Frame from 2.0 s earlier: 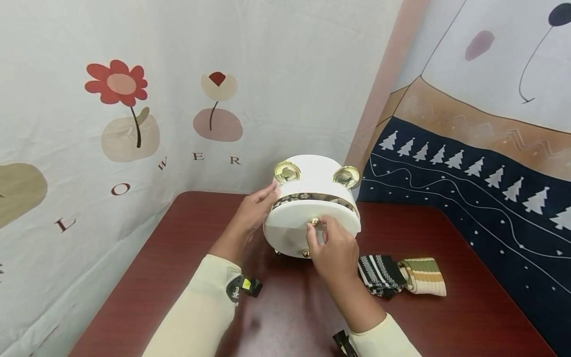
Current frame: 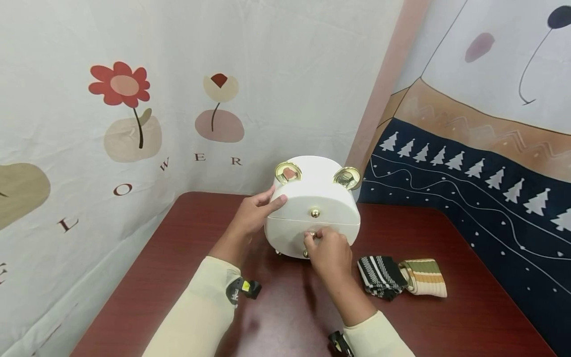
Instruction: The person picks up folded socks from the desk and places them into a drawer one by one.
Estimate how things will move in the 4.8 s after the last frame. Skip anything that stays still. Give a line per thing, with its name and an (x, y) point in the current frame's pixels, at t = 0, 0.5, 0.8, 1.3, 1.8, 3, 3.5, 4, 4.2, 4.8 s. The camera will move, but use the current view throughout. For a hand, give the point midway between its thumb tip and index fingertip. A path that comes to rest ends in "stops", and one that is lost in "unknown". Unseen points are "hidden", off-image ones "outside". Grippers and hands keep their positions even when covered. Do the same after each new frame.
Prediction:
white rectangular drawer with gold knob: (310, 233) (311, 239) (312, 242) (313, 245) (312, 248) (314, 257) stops
right hand: (302, 238) (303, 248) (303, 252) (305, 256) (303, 261) (306, 275) (330, 267) (380, 260) (381, 257) (369, 259)

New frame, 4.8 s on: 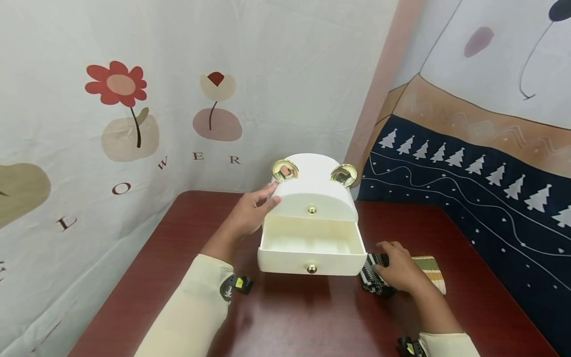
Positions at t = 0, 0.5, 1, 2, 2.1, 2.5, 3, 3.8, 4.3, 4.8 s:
folded black and white striped socks: (376, 274) (378, 274) (376, 273) (376, 278) (376, 278) (382, 270) (388, 248) (379, 223) (352, 221) (330, 231)
right hand: (368, 257) (363, 265) (360, 268) (359, 275) (359, 275) (364, 267) (378, 244) (373, 222) (346, 222) (322, 231)

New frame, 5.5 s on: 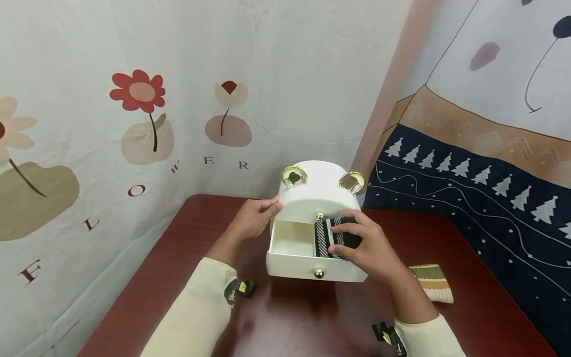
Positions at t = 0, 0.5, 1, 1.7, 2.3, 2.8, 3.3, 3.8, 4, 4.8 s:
white rectangular drawer with gold knob: (319, 261) (319, 261) (319, 261) (319, 261) (319, 261) (319, 261) (319, 260) (318, 252) (319, 247) (319, 235)
folded black and white striped socks: (334, 238) (322, 242) (322, 242) (322, 242) (322, 242) (322, 242) (322, 242) (322, 242) (322, 242) hidden
right hand: (322, 242) (319, 238) (333, 238) (323, 254) (312, 266) (309, 274) (308, 273) (307, 262) (307, 256) (308, 241)

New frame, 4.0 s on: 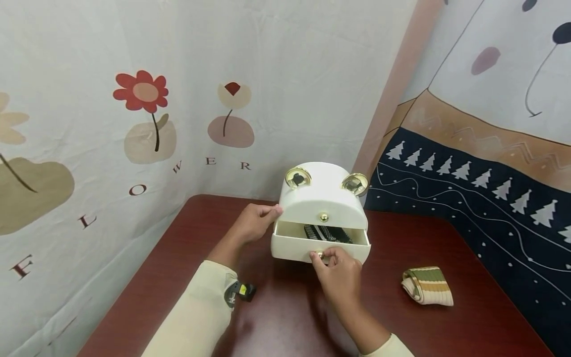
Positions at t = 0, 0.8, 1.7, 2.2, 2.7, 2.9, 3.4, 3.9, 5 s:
white rectangular drawer with gold knob: (320, 248) (320, 236) stops
white round-bottomed drawer with gold knob: hidden (314, 255) (314, 255) (314, 255) (314, 255) (314, 254) (314, 255) (315, 259) (317, 276)
right hand: (309, 257) (310, 242) (309, 241) (309, 261) (307, 265) (305, 266) (305, 264) (306, 271) (307, 295)

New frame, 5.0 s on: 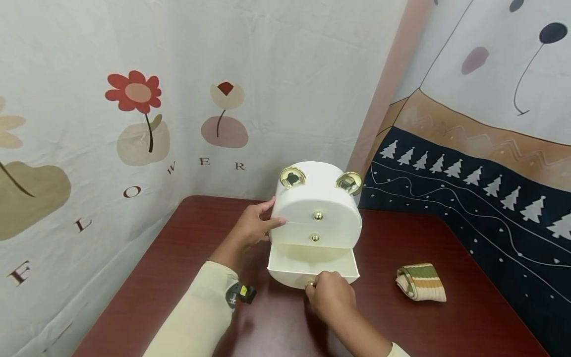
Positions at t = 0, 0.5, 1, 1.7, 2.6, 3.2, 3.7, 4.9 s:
folded green, orange and cream socks: (421, 283) (421, 283) (421, 283) (421, 283) (421, 283) (417, 281) (415, 281) (410, 283)
right hand: (303, 293) (304, 298) (304, 299) (344, 280) (403, 266) (406, 277) (409, 282) (401, 284)

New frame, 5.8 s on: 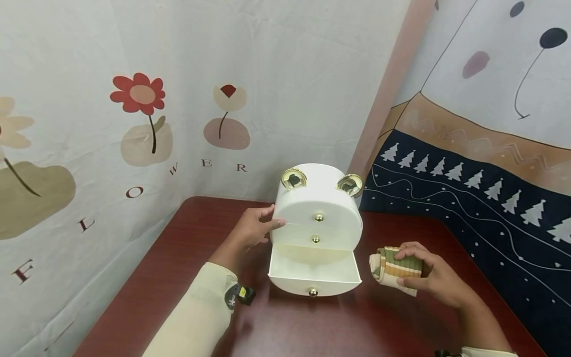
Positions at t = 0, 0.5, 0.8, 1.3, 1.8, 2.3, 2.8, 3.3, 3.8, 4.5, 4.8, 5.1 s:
folded green, orange and cream socks: (396, 269) (374, 254) (351, 251) (330, 256) (323, 260) (323, 264) (322, 265) stops
right hand: (389, 272) (367, 263) (344, 262) (322, 268) (314, 270) (323, 260) (327, 264) (322, 268) (309, 285) (303, 300) stops

